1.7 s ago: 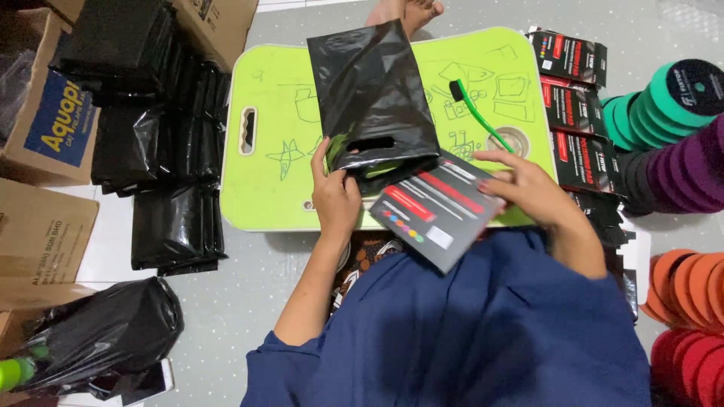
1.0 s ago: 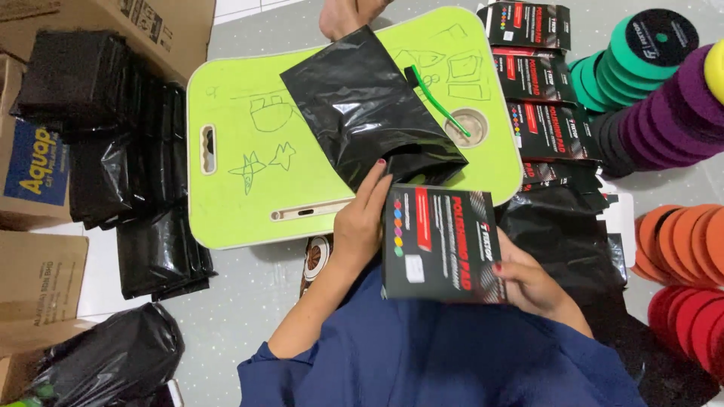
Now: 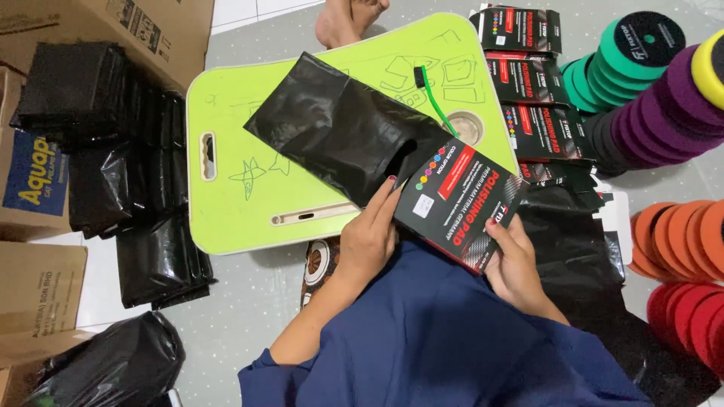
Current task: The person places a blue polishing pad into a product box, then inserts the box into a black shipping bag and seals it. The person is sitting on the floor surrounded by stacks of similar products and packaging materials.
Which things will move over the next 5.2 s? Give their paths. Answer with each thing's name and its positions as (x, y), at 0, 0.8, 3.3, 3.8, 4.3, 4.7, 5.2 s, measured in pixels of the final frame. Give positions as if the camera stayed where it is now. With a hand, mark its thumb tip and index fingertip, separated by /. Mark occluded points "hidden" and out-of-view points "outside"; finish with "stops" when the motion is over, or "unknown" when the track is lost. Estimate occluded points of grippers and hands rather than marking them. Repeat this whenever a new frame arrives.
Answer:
black plastic shipping bag: (345, 130) (329, 129) (323, 124) (326, 127) (329, 133) (321, 122) (332, 119)
black and red polishing pad box: (460, 205) (444, 208) (390, 209) (389, 209) (389, 210) (391, 210) (392, 220)
left hand: (383, 216)/(400, 190) (364, 207)/(380, 188) (345, 192)/(313, 168) (344, 193)/(314, 169) (346, 194)/(313, 170) (343, 194)/(311, 171) (345, 199)/(318, 176)
right hand: (492, 218)/(490, 204) (469, 225)/(476, 201) unknown

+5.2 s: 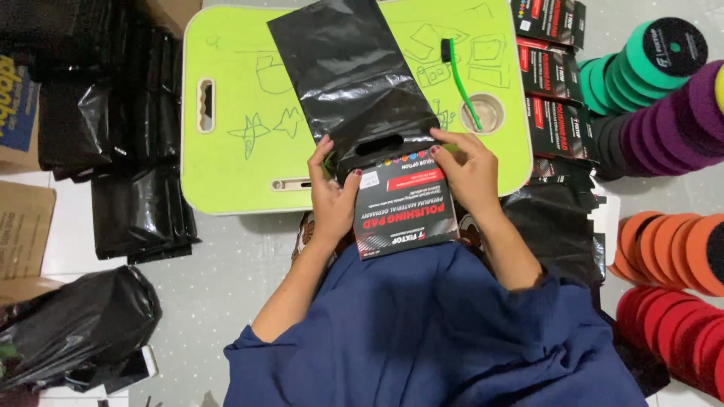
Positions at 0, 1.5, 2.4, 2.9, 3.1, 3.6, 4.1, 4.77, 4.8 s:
black plastic shipping bag: (353, 81) (410, 118) (391, 130) (392, 126) (390, 129) (398, 128) (392, 129) (376, 127) (377, 128)
black and red polishing pad box: (403, 199) (401, 235) (397, 243) (401, 243) (399, 245) (404, 238) stops
left hand: (356, 172)/(330, 143) (348, 188)/(351, 177) (342, 204)/(345, 197) (349, 202)/(349, 195) (346, 205)/(347, 200) (345, 189)/(345, 179) (344, 199)/(343, 197) (344, 212)/(335, 190) (343, 211)/(333, 188)
right hand: (431, 150)/(434, 133) (464, 208)/(458, 205) (453, 210)/(447, 215) (432, 226)/(460, 176) (431, 226)/(457, 182) (440, 216)/(453, 181) (437, 221)/(444, 196) (443, 280)/(455, 196) (445, 279)/(458, 195)

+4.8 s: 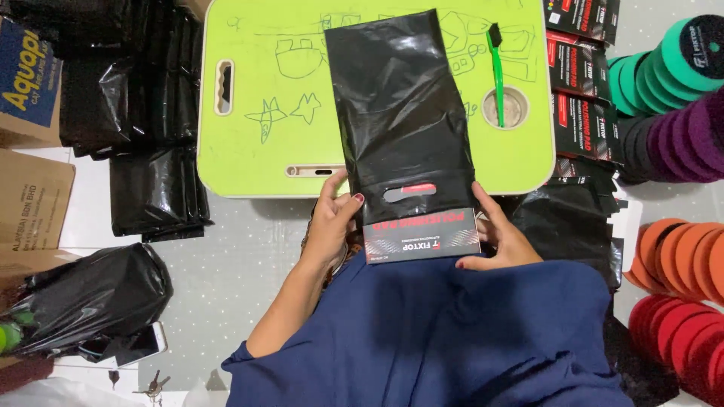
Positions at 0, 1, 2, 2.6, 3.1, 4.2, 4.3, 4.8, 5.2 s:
black plastic shipping bag: (399, 115) (419, 115) (413, 112) (418, 111) (418, 120) (407, 137) (421, 146) (450, 195) (458, 197)
black and red polishing pad box: (421, 234) (422, 189) hidden hidden hidden hidden hidden hidden hidden
left hand: (360, 199)/(350, 175) (372, 216)/(382, 186) (386, 220)/(375, 183) (371, 182)/(374, 181) (396, 210)/(399, 204) (376, 185)/(407, 177) (384, 167)/(389, 154) (381, 167)/(387, 156) (390, 192)/(386, 155)
right hand: (459, 274)/(478, 188) (474, 206)/(485, 205) (483, 173)/(480, 175) (458, 187)/(479, 143) (466, 172)/(448, 178) (474, 171)/(474, 153) (499, 178)/(598, 80) (518, 182)/(514, 155) (507, 183)/(522, 180)

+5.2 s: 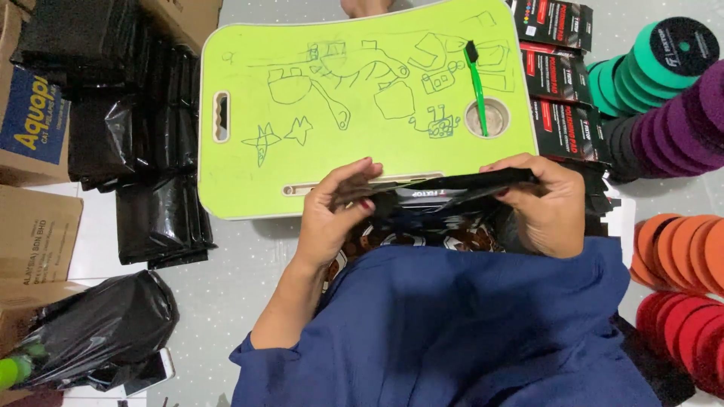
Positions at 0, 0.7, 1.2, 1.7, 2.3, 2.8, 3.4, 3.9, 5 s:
black plastic shipping bag: (441, 201) (436, 192) (440, 205) (421, 181) (399, 154) (406, 154) (406, 154) (409, 149) (395, 146)
left hand: (376, 201)/(370, 166) (374, 195)/(369, 175) (387, 205)/(376, 200) unknown
right hand: (486, 185)/(500, 182) (488, 184)/(491, 168) (454, 208)/(515, 145) unknown

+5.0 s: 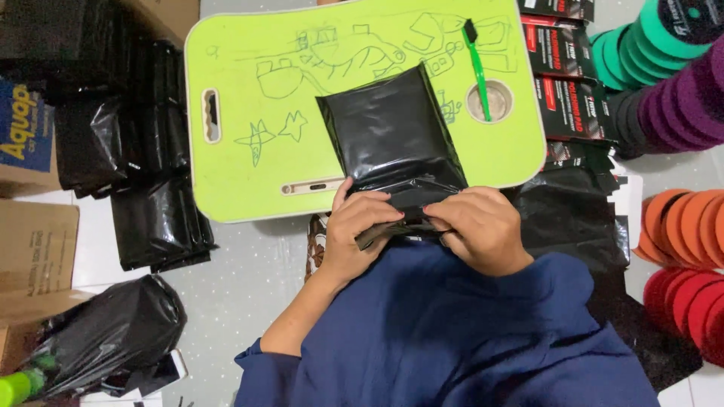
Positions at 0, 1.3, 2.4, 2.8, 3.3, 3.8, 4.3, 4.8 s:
left hand: (398, 221)/(403, 219) (381, 226)/(385, 226) (368, 221)/(366, 222) (368, 218)/(364, 220) (383, 223)/(379, 221) (369, 221)/(369, 218) (380, 226)/(378, 227) (382, 229)/(379, 230)
right hand: (432, 214)/(426, 209) (426, 220)/(421, 205) (447, 214)/(465, 189) (468, 206)/(488, 181) (435, 237)/(454, 185) (403, 221)/(400, 211) (383, 225)/(385, 220) (378, 224)/(381, 226)

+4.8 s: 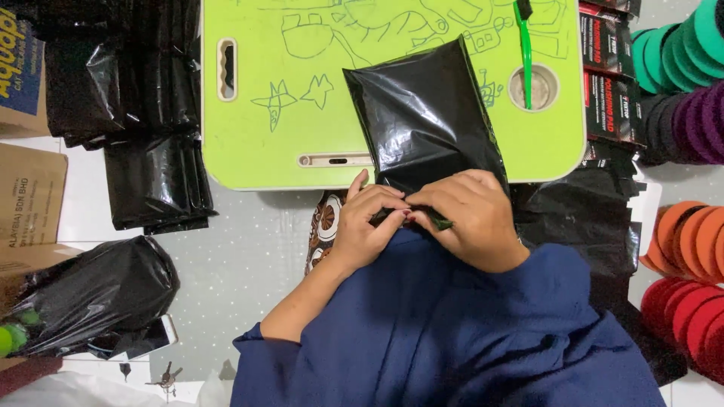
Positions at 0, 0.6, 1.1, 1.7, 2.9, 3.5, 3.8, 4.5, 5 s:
black plastic shipping bag: (425, 124) (428, 128) (422, 129) (412, 132) (410, 109) (402, 84) (402, 80) (405, 97) (371, 92)
left hand: (409, 209)/(406, 210) (415, 217)/(404, 204) (372, 195)/(378, 199) (357, 224)/(365, 200) (349, 121)/(359, 128) (336, 102)/(336, 118) (340, 92)/(334, 84) (310, 83)/(336, 88) (315, 127)/(311, 105)
right hand: (412, 203)/(415, 206) (432, 208)/(426, 194) (474, 196)/(476, 175) (539, 189)/(566, 161) (470, 117)/(459, 116) (469, 104)/(463, 82) (463, 99)/(490, 56) (476, 103)/(458, 102) (434, 70)/(432, 52)

